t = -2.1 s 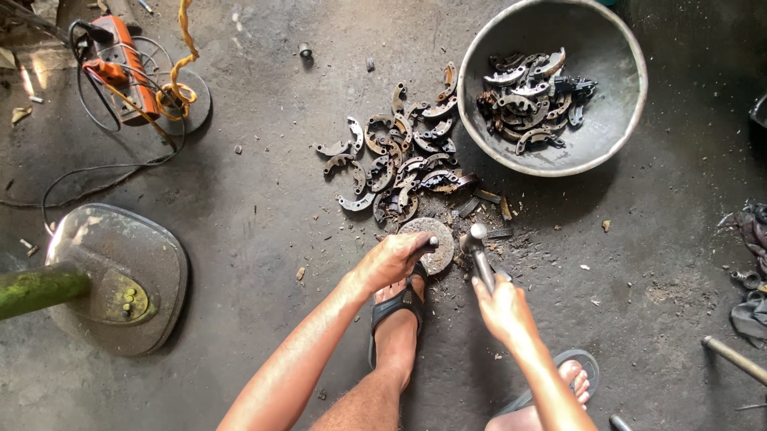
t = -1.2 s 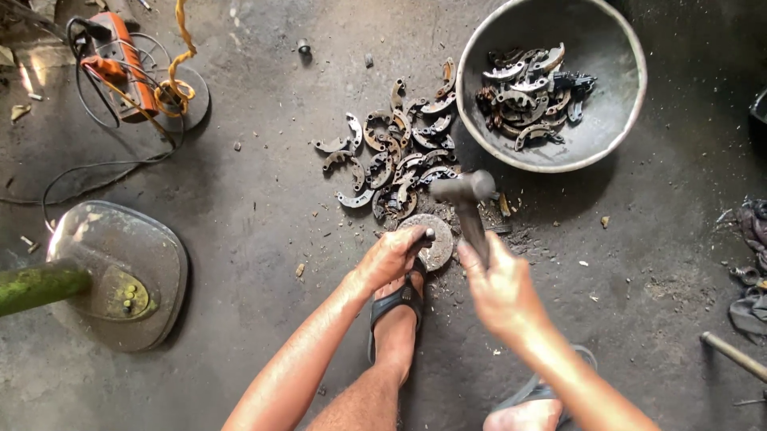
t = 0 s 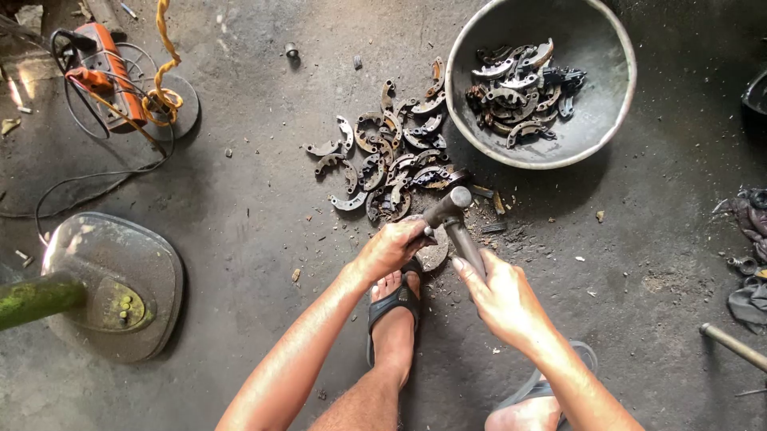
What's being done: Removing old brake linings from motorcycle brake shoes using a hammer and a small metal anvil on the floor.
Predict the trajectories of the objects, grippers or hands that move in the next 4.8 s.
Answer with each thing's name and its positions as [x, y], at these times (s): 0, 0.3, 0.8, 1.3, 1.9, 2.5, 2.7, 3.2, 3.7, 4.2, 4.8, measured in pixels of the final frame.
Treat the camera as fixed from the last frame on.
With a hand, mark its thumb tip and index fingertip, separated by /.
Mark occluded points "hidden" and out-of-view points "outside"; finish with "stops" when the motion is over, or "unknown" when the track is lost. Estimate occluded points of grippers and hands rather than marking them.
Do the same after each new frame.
ball-peen hammer: [465, 244] [463, 233] [453, 231] [485, 199] [471, 220] [465, 241] [466, 239] [465, 242] [465, 240] [479, 216] [475, 228]
right hand: [458, 262]/[472, 275] [455, 249]/[471, 260] [449, 249]/[471, 260] [471, 216]/[483, 235] [461, 239]/[469, 258] [457, 260]/[471, 275] [458, 257]/[471, 272] [458, 258]/[470, 271] [458, 256]/[471, 265] [468, 233]/[481, 248] [466, 242]/[480, 261]

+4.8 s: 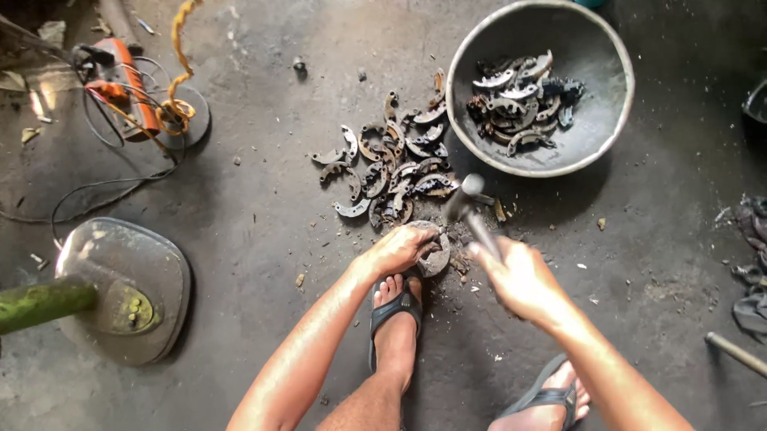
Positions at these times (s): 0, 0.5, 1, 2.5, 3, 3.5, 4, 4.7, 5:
ball-peen hammer: [482, 235] [468, 250] [487, 234] [484, 278] [489, 286] [484, 268] [472, 262] [477, 255] [478, 253]
right hand: [473, 248]/[487, 267] [461, 263]/[474, 274] [475, 247]/[485, 257] [471, 292]/[473, 306] [476, 301]/[477, 315] [471, 282]/[473, 294] [461, 277]/[472, 285] [468, 269]/[481, 277] [471, 266]/[484, 282]

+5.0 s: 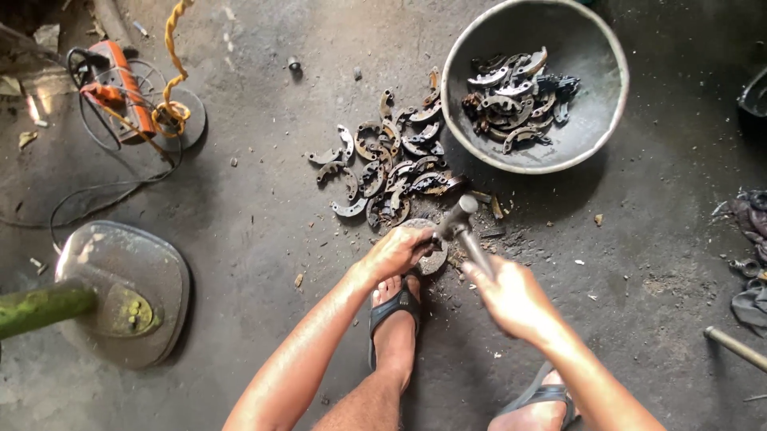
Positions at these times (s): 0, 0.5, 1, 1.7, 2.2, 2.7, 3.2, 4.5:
ball-peen hammer: [475, 251] [478, 249] [486, 241] [489, 251] [481, 275] [465, 271] [467, 271] [484, 269]
left hand: [432, 248]/[438, 235] [435, 251]/[441, 240] [428, 254]/[434, 242] [422, 248]/[424, 242] [424, 254]/[427, 246] [424, 257]/[436, 242] [427, 259]/[432, 256] [438, 259]/[442, 246]
right hand: [467, 265]/[481, 281] [469, 261]/[474, 271] [473, 255]/[482, 267] [474, 265]/[477, 283] [468, 288]/[469, 300] [457, 283]/[469, 288] [457, 287]/[466, 277] [475, 283]/[481, 295]

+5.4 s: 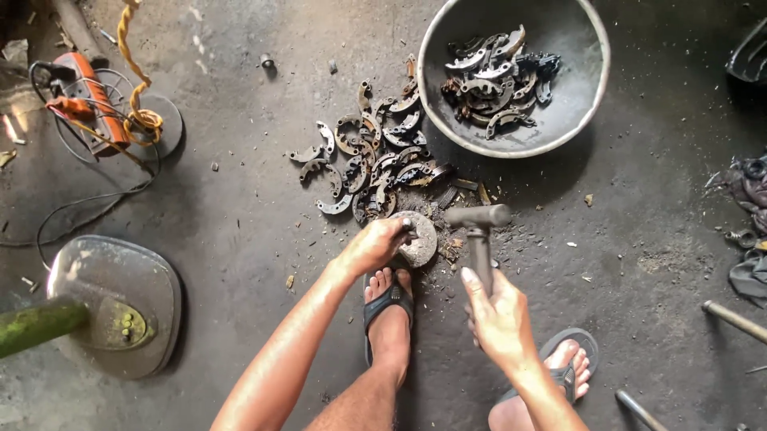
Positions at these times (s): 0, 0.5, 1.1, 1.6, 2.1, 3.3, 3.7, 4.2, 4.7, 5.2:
ball-peen hammer: [481, 256] [481, 271] [512, 273] [517, 267] [511, 267] [503, 270] [502, 270] [500, 269] [501, 272] [499, 277]
small steel chisel: [405, 225] [380, 221] [373, 244] [375, 268] [392, 272] [334, 223] [338, 238] [371, 247] [384, 253] [396, 260]
curved brake shoe with worn lining: [405, 238] [386, 228] [388, 248] [400, 277] [411, 287] [491, 99] stops
light gray brake shoe: [334, 208] [334, 208] [334, 208] [334, 208] [334, 208] [342, 207] [350, 221] [384, 236] [409, 252] [416, 257]
left hand: [409, 238]/[411, 231] [392, 225]/[393, 221] [376, 261]/[376, 235] [402, 284]/[401, 269] [417, 299]/[415, 283] [346, 226]/[335, 216] [344, 238]/[345, 240] [386, 248]/[377, 239] [402, 272]/[411, 246] [413, 268]/[399, 256]
right hand: [466, 272]/[468, 285] [473, 284]/[483, 288] [508, 286]/[524, 294] [513, 282]/[524, 284] [519, 287]/[518, 285] [501, 286]/[513, 279] [499, 285]/[512, 280] [497, 286]/[510, 281] [511, 294]/[509, 285] [506, 295]/[506, 285]

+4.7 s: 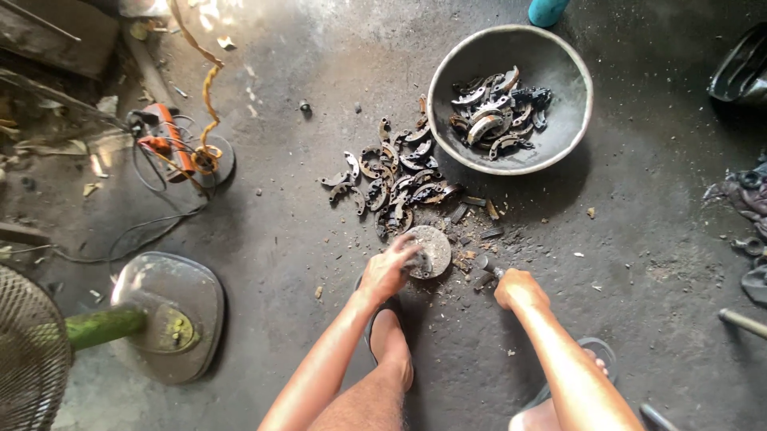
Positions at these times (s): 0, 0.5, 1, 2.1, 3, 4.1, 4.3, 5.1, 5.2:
ball-peen hammer: [500, 275] [499, 280] [495, 278] [502, 288] [442, 252] [441, 265] [451, 252] [447, 260] [441, 267]
small steel chisel: [390, 252] [401, 258] [339, 222] [397, 247] [407, 257] stops
light gray brake shoe: [415, 256] [421, 262] [354, 237] stops
dark curved brake shoe: hidden hidden hidden [400, 255] [411, 242] stops
left hand: [406, 269]/[414, 244] [416, 266]/[404, 255] [345, 224]/[335, 214] [400, 261]/[402, 241] [409, 264]/[405, 247] stops
right hand: [509, 294]/[509, 288] [505, 296]/[506, 289] [496, 290]/[504, 286] [487, 295]/[508, 298] [428, 260]/[439, 266] [432, 270]/[440, 271] [438, 263]/[446, 267] [433, 267]/[440, 268] [430, 270]/[438, 263]

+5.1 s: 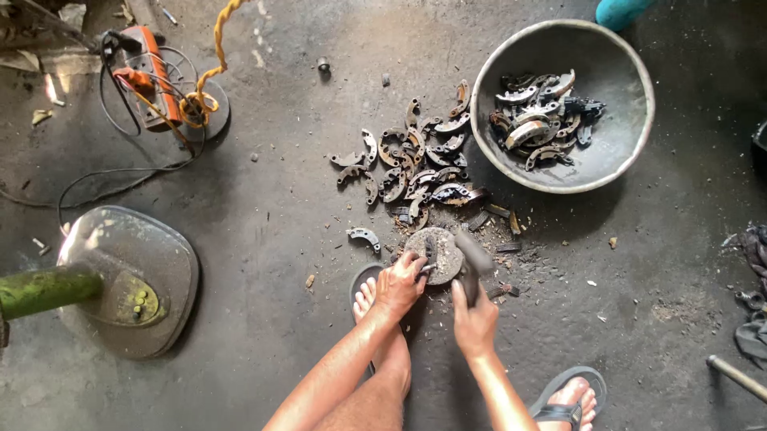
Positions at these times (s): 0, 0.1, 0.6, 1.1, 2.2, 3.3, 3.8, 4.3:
ball-peen hammer: [471, 278] [464, 284] [461, 282] [461, 286] [476, 300] [468, 285] [476, 311] [467, 291]
small steel chisel: [427, 268] [428, 268] [411, 258] [420, 253] [418, 258] [413, 258] [425, 271] [409, 258]
left hand: [425, 274]/[425, 259] [426, 276]/[426, 260] [415, 262]/[416, 245] [425, 262]/[427, 246] [423, 268]/[424, 248] [417, 268]/[420, 249] [427, 279]/[422, 265] [418, 266]/[412, 249]
right hand: [456, 284]/[461, 284] [452, 287]/[459, 279] [450, 291]/[456, 291] [452, 298]/[462, 293] [461, 305]/[471, 302] [457, 295]/[464, 301] [465, 319]/[471, 333] [457, 301]/[466, 307]

